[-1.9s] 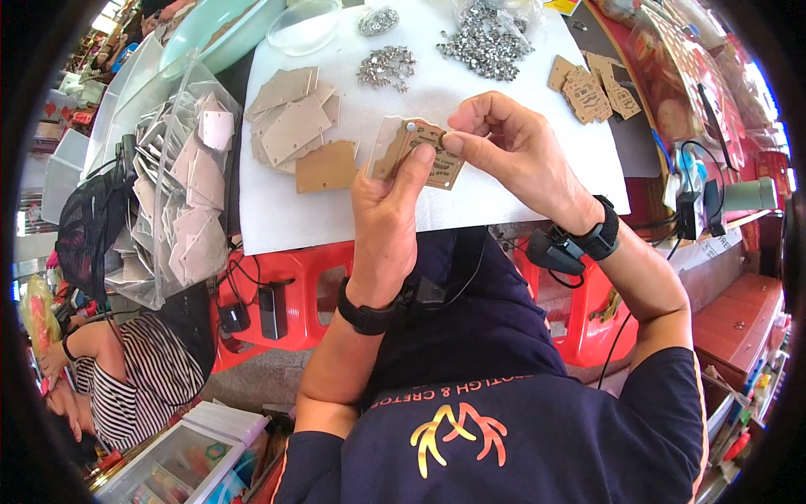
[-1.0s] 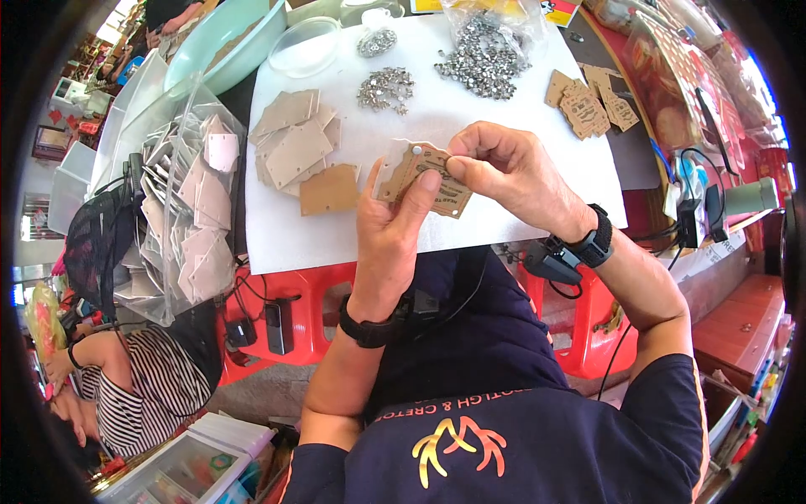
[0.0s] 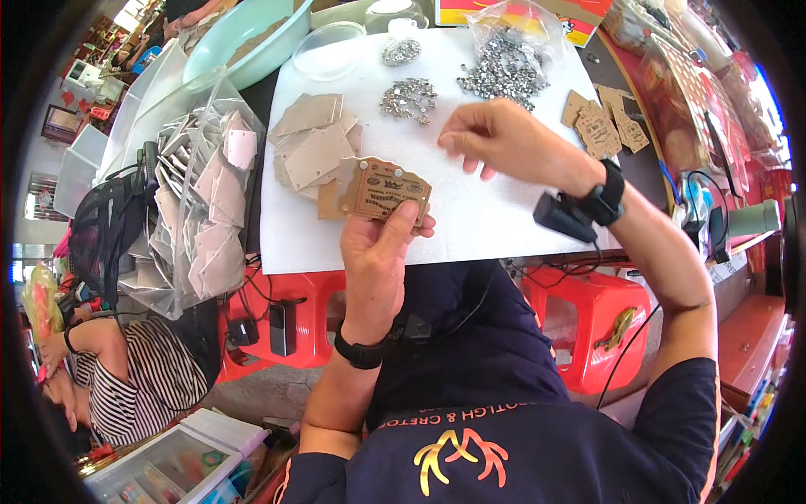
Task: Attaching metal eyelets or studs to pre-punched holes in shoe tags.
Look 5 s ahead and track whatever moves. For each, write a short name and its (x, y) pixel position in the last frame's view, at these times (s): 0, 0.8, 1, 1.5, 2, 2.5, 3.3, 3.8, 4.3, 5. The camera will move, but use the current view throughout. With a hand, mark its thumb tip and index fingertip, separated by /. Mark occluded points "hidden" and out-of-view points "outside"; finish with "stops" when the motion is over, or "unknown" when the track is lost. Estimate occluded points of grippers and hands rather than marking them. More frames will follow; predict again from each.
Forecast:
printed brown tag with backing and studs: (384, 190) (387, 190) (389, 189) (389, 189) (389, 185) (402, 163) (417, 152) (419, 152) (420, 153) (429, 156)
left hand: (405, 206)/(409, 189) (411, 206)/(409, 184) (411, 205)/(412, 187) (408, 205)/(414, 191) (408, 199)/(414, 185) (423, 175)/(428, 165) (441, 172)/(446, 153) (439, 172)/(448, 156) (441, 174)/(452, 156) (447, 177)/(458, 162)
right hand: (448, 138)/(450, 150) (451, 131)/(460, 126) (475, 131)/(477, 128) (438, 121)/(443, 119) (488, 143)/(492, 140) (488, 142)/(495, 141) (471, 162)/(462, 169) (472, 168)/(463, 172) (480, 161)/(459, 172) (484, 167)/(470, 184)

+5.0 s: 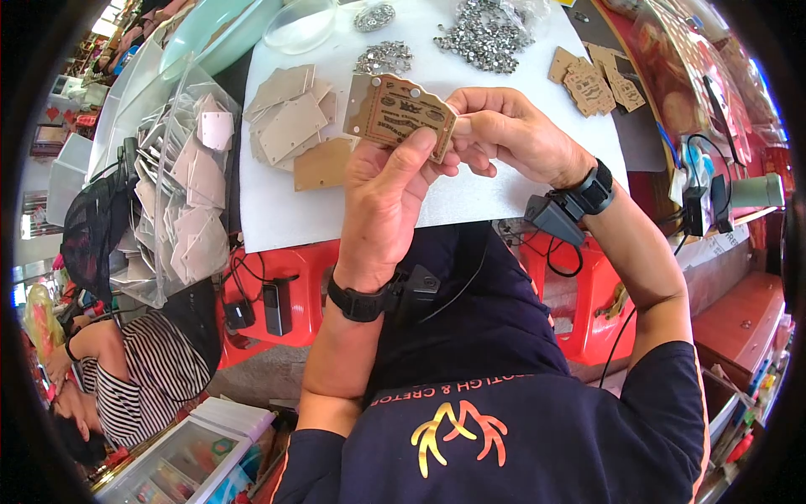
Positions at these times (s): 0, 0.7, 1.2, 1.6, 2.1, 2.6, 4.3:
left hand: (420, 134)/(431, 119) (421, 134)/(433, 121) (413, 127)/(409, 109) (419, 143)/(409, 111) (426, 142)/(424, 121) (425, 144)/(423, 122) (423, 144)/(417, 116)
right hand: (460, 122)/(447, 142) (459, 120)/(443, 132) (444, 115)/(438, 140) (449, 126)/(455, 140) (504, 49)/(503, 47) (493, 66)/(495, 61) (510, 75)/(508, 74)

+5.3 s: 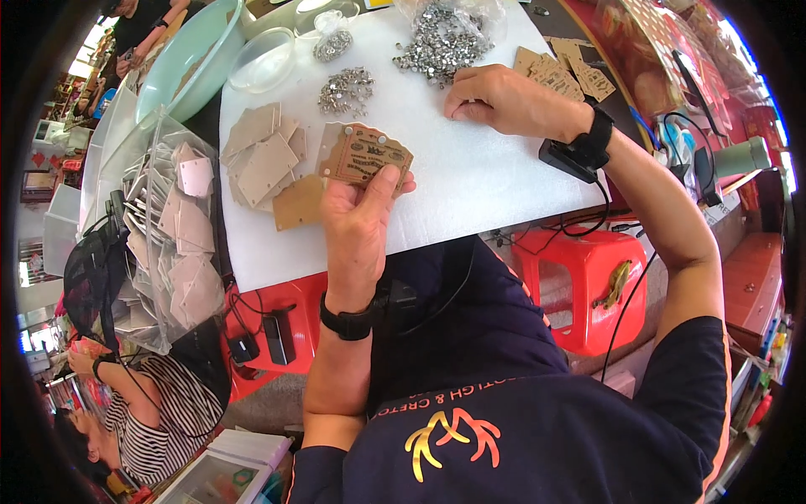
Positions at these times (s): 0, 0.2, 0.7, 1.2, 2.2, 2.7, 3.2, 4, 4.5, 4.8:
right hand: (460, 113)/(457, 111) (456, 112)/(457, 109) (449, 104)/(455, 99) (486, 101)/(486, 94) (484, 97)/(489, 92) (431, 167)/(435, 160) (426, 169)/(433, 167) (419, 165)/(424, 165) (417, 167)/(417, 165) (416, 166)/(413, 165)

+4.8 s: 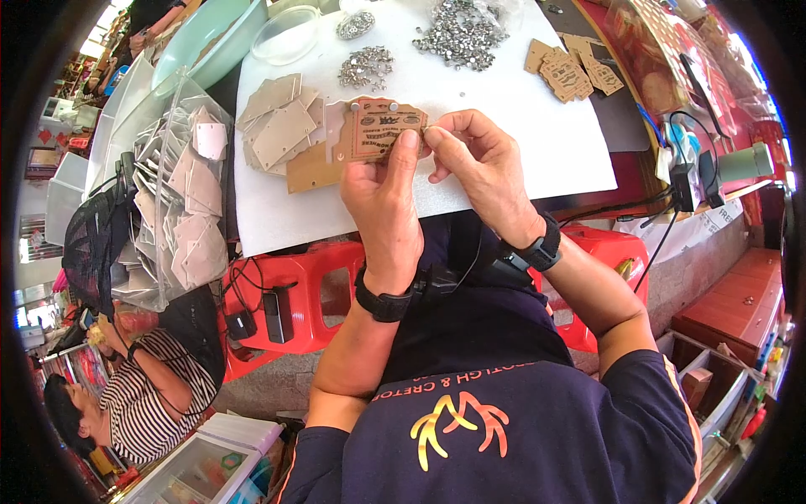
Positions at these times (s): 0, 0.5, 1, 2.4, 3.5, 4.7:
printed brown tag with backing and studs: (377, 130) (375, 140) (383, 146) (396, 143) (396, 143) (619, 127)
left hand: (409, 136)/(398, 113) (412, 145)/(385, 112) (417, 145)/(408, 125) (436, 151)/(412, 118) (439, 152)/(409, 113) (482, 172)/(477, 154)
right hand: (433, 134)/(429, 134) (431, 143)/(433, 134) (440, 149)/(441, 137) (454, 143)/(450, 140) (453, 143)/(448, 136) (643, 134)/(641, 142)

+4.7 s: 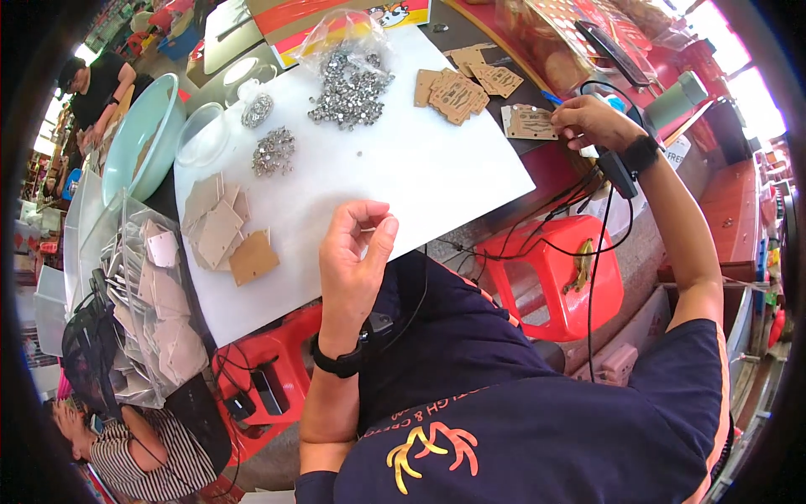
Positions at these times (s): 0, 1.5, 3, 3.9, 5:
printed brown tag with backing and studs: (529, 122) (476, 110) stops
left hand: (390, 224)/(383, 207) (377, 219)/(376, 209) (377, 219)/(378, 210) (277, 269)/(256, 249) (271, 270)/(250, 267)
right hand: (554, 119)/(556, 127) (545, 116)/(541, 110) (468, 111)/(459, 76) (463, 103)/(454, 68) (247, 235)/(226, 215)

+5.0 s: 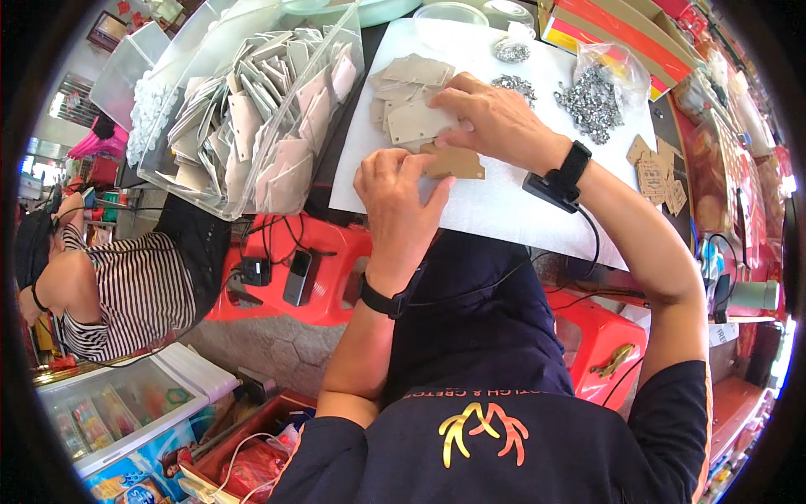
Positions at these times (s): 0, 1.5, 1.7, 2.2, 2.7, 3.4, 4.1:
printed brown shoe tag: (453, 161) (485, 195) (502, 189) (514, 195) (526, 176) stops
grey backing tag: (416, 122) (495, 141) (489, 160) (508, 162) (490, 189) (546, 203) (545, 206)
left hand: (447, 181)/(431, 163) (455, 206)/(458, 190) (477, 190)/(481, 180) (507, 173)/(499, 148) (481, 148)/(517, 137) (512, 171)/(532, 143) (515, 171)/(528, 137)
right hand: (449, 135)/(440, 104) (527, 145)/(516, 152) (521, 161)/(512, 155) (552, 163)/(527, 168) (549, 168)/(545, 162) (550, 175)/(558, 168) (552, 175)/(560, 165)

